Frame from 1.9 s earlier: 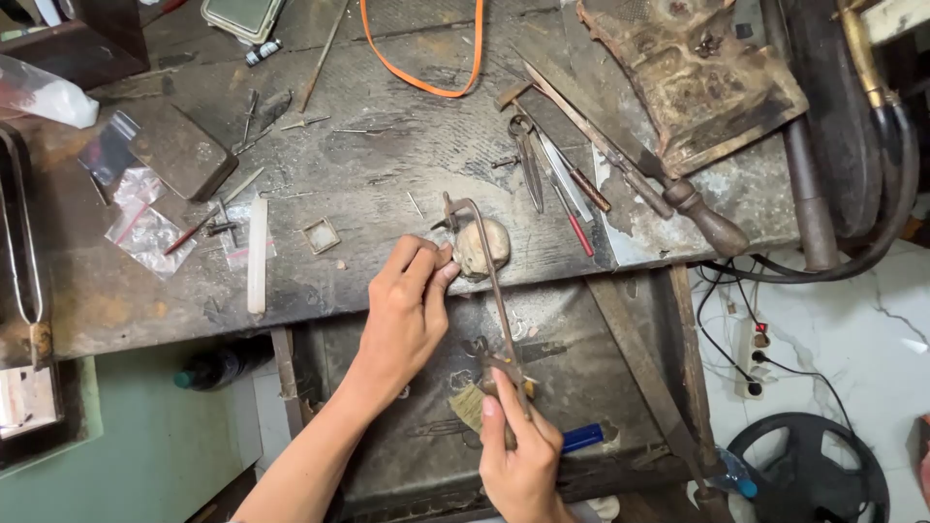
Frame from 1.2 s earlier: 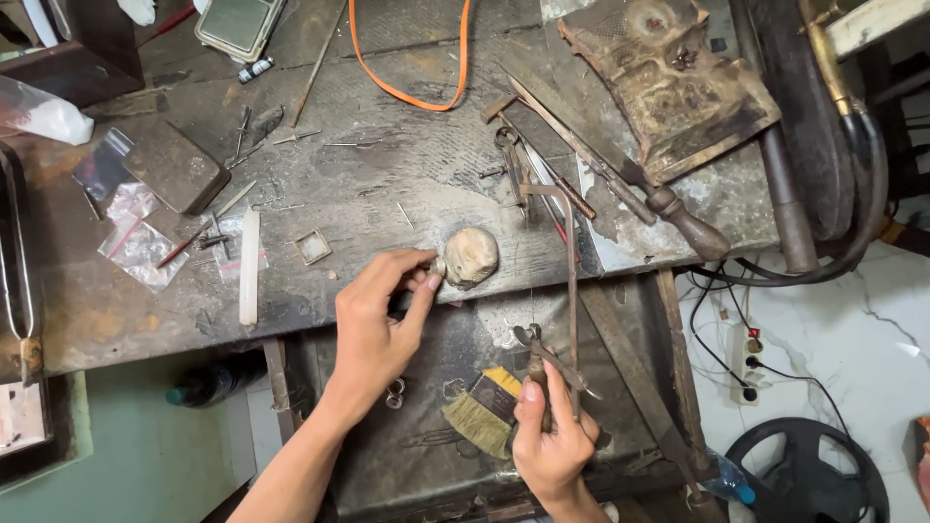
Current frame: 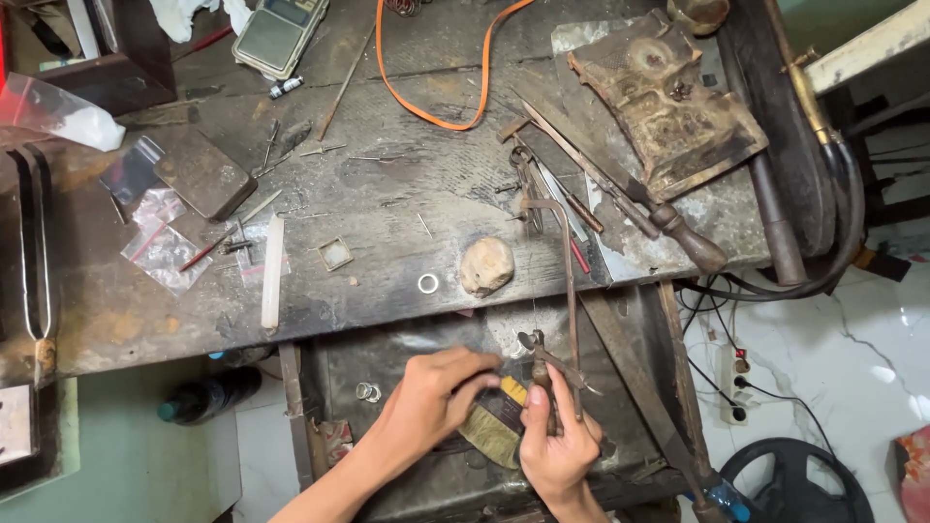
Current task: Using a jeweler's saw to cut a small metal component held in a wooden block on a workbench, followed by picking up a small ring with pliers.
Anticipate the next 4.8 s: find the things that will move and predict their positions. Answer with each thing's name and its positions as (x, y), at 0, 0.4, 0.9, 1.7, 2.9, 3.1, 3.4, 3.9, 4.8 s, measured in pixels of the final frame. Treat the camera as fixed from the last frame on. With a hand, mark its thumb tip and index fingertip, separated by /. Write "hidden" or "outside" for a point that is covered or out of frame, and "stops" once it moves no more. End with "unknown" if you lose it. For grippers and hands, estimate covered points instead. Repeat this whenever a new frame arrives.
jeweler's saw: (573, 312) (580, 312) (565, 319) (492, 341) (516, 328) (512, 327) (487, 344) (514, 327) (553, 309)
white wax stick: (272, 272) (272, 272) (272, 272) (437, 345) (469, 347) (471, 348) (411, 323) (290, 253) (283, 244)
small silver ring: (427, 283) (427, 283) (427, 283) (427, 283) (427, 283) (427, 283) (427, 283) (427, 283) (461, 276)
left hand: (499, 380)/(501, 364) (506, 382)/(496, 363) (327, 298)/(311, 272) (422, 347)/(449, 327) (450, 355)/(481, 347) (452, 357)/(482, 349) (397, 329)/(428, 306) (274, 269)/(256, 242) (460, 283)/(465, 267)
right hand: (537, 392)/(549, 369) (540, 395)/(554, 371) (536, 408)/(545, 380) (510, 428)/(515, 400) (513, 423)/(524, 395) (511, 420)/(522, 395) (501, 422)/(508, 393) (512, 423)/(522, 394) (524, 412)/(544, 375)

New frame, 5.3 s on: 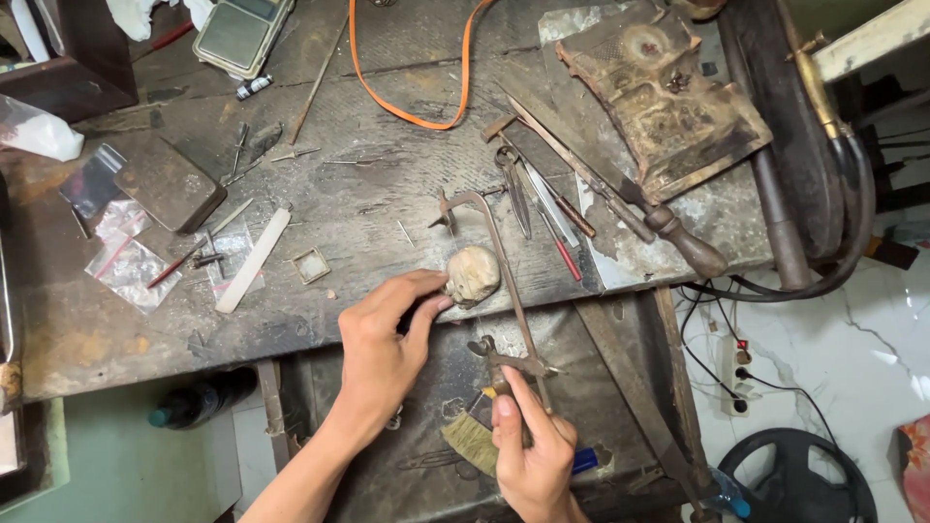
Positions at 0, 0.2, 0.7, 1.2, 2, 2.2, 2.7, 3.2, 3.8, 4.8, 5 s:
jeweler's saw: (519, 308) (506, 304) (497, 299) (502, 322) (508, 323) (495, 295) (508, 330) (500, 304) (502, 324) (496, 311) (494, 308)
left hand: (444, 295)/(446, 282) (440, 291)/(445, 287) (441, 291)/(443, 287) (439, 291)/(442, 289) (437, 292)/(442, 292) (440, 291)/(443, 293) (437, 289)/(436, 300) (439, 290)/(440, 299) (438, 290)/(434, 308) (441, 290)/(446, 284) (440, 290)/(445, 289)
right hand: (505, 405)/(505, 370) (495, 393)/(497, 362) (487, 387)/(487, 356) (491, 416)/(495, 382) (499, 423)/(499, 384) (487, 390)/(487, 354) (503, 430)/(503, 391) (488, 404)/(490, 366) (489, 422)/(490, 384) (488, 404)/(492, 371) (488, 408)/(491, 373)

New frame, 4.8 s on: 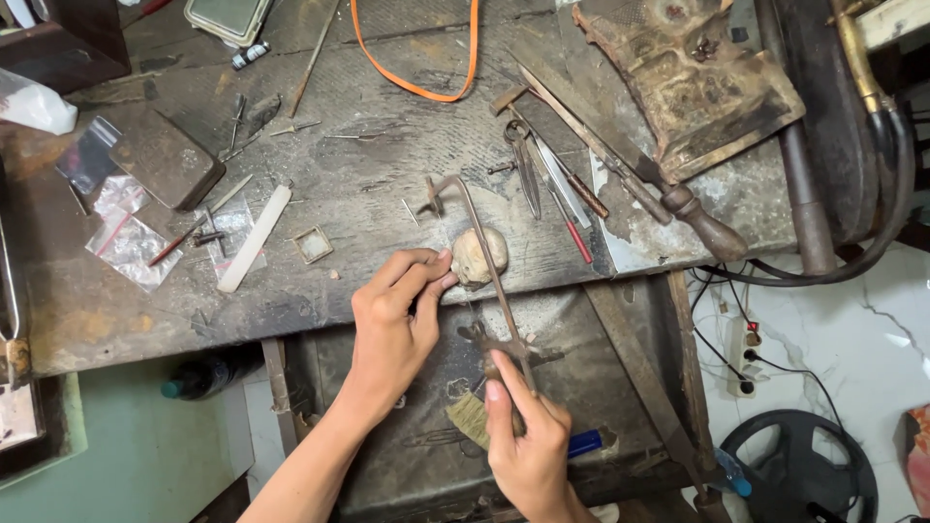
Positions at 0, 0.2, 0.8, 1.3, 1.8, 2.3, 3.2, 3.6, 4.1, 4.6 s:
jeweler's saw: (503, 295) (501, 292) (498, 292) (509, 310) (497, 275) (508, 294) (500, 288) (495, 282) (501, 295) (512, 309)
left hand: (446, 273)/(452, 267) (446, 274)/(451, 272) (443, 273)/(450, 274) (443, 273)/(450, 272) (443, 274)/(450, 270) (447, 273)/(450, 269) (444, 272)/(445, 281) (445, 273)/(444, 284) (444, 273)/(442, 287) (445, 272)/(438, 292)
right hand: (493, 389)/(498, 355) (493, 393)/(497, 357) (489, 391)/(494, 355) (496, 409)/(500, 373) (486, 369)/(488, 334) (497, 396)/(502, 361) (492, 386)/(497, 349) (491, 379)/(496, 344) (495, 398)/(499, 360) (499, 408)/(501, 373)

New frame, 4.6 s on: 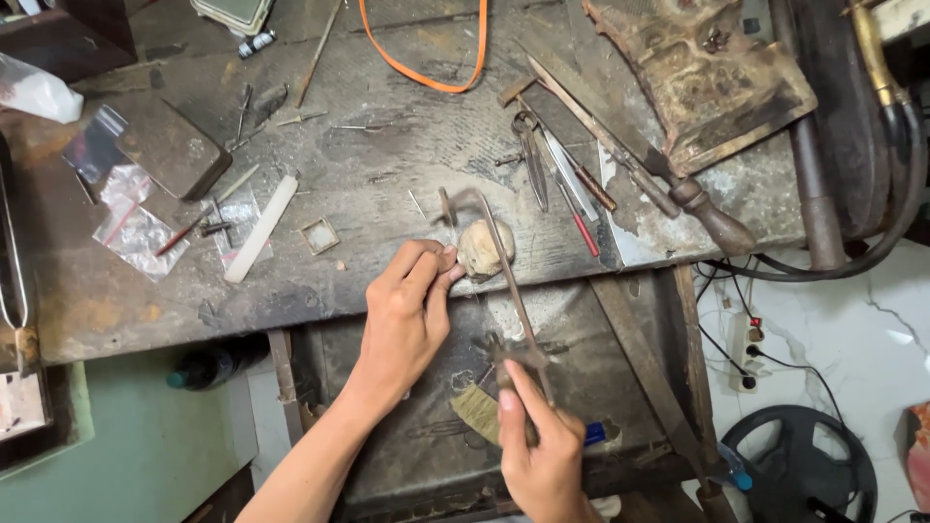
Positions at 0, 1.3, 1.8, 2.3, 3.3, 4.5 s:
jeweler's saw: (517, 302) (502, 280) (503, 289) (510, 298) stops
left hand: (451, 264)/(444, 284) (450, 265)/(454, 268) stops
right hand: (504, 400)/(506, 365) (495, 377)/(502, 342) (497, 388)/(503, 353) (505, 397)/(507, 362) (494, 394)/(501, 362) (504, 402)/(509, 367)

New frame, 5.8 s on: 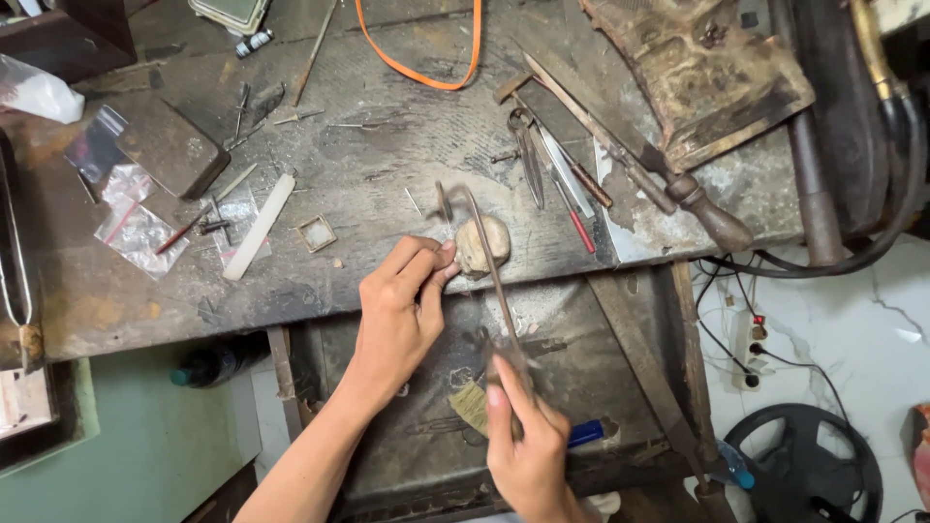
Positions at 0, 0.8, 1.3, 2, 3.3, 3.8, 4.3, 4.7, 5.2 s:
jeweler's saw: (500, 296) (509, 275) (500, 269) (495, 267) (496, 268) (508, 300) (501, 274) (498, 265) (503, 288)
left hand: (446, 261)/(450, 271) (453, 261)/(456, 252) (449, 257)/(454, 251) (445, 259)/(452, 257) stops
right hand: (492, 393)/(498, 361) (502, 372)/(507, 339) (492, 365)/(500, 331) (488, 362)/(494, 328) (488, 367)/(494, 330) (505, 404)/(510, 366) (495, 372)/(501, 335) (493, 364)/(495, 326) (491, 388)/(496, 352)

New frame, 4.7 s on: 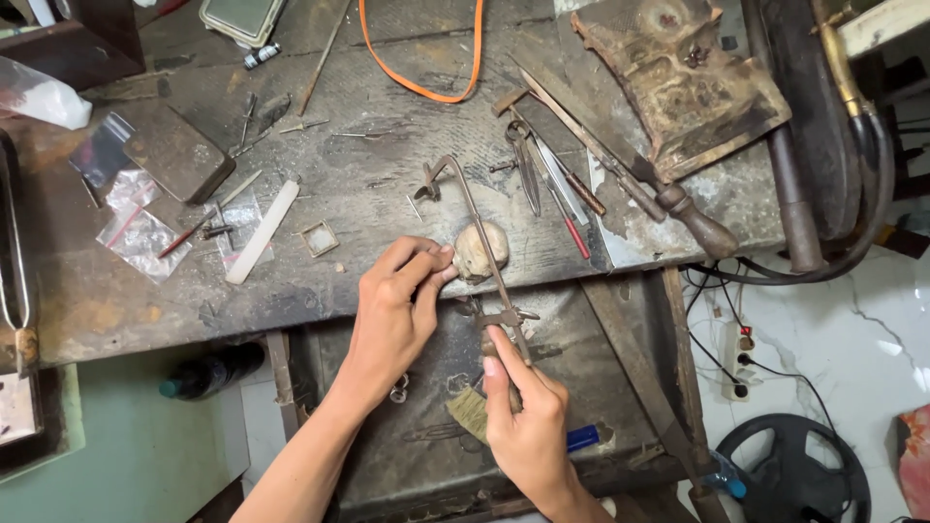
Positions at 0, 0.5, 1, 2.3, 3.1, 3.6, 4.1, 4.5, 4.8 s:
jeweler's saw: (496, 270) (500, 292) (503, 297) (506, 306) (504, 310) (496, 288) (499, 305) (496, 306) (495, 291)
right hand: (492, 365)/(493, 329) (489, 390)/(494, 355) (494, 397)/(499, 360) (493, 405)/(500, 370) (488, 404)/(493, 373) (486, 381)/(493, 349) (491, 399)/(499, 368) (489, 400)/(495, 366) (482, 386)/(489, 354)

